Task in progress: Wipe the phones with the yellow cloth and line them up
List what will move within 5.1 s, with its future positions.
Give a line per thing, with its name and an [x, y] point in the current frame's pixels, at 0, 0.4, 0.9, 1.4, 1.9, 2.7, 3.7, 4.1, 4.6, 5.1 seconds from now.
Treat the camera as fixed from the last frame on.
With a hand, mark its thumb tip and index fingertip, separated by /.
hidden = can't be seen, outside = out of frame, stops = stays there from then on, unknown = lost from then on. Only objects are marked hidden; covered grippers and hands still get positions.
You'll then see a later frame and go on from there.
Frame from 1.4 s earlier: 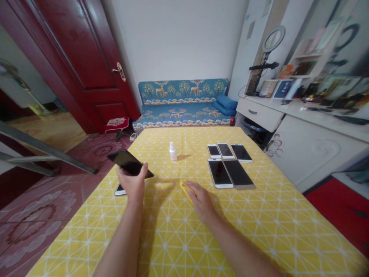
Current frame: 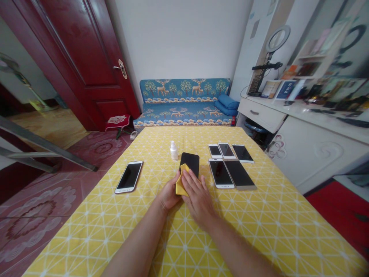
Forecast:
black smartphone: [189, 168] [192, 185] [191, 194] [189, 177] [183, 174] [195, 185] [194, 190] [194, 190] hidden hidden
yellow cleaning cloth: [182, 182] [203, 171] [197, 175] [175, 195] [188, 181] [210, 170] [210, 173] [196, 173] [180, 189] [189, 182]
left hand: [181, 171]/[190, 175] [188, 176]/[197, 182] [189, 176]/[201, 192] [179, 176]/[190, 177] [176, 172]/[187, 172] [193, 179]/[196, 169] [195, 179]/[206, 188] [193, 177]/[201, 184] unknown
right hand: [184, 193]/[181, 175] [202, 180]/[205, 163] [198, 184]/[193, 170] [182, 205]/[169, 191] [194, 192]/[186, 183] [210, 180]/[212, 165] [211, 180]/[214, 164] [196, 187]/[193, 171] [184, 203]/[175, 189] [194, 196]/[187, 180]

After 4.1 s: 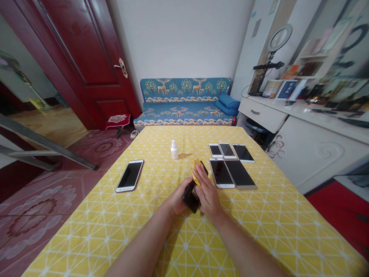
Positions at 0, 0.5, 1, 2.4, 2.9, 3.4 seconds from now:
black smartphone: [194, 189] hidden hidden [196, 174] [234, 176] [263, 177]
yellow cleaning cloth: [197, 172] [180, 188] [190, 181] [190, 198] stops
right hand: [197, 186]/[193, 170] [184, 203]/[176, 188] [195, 195]/[188, 180] [208, 180]/[204, 181] unknown

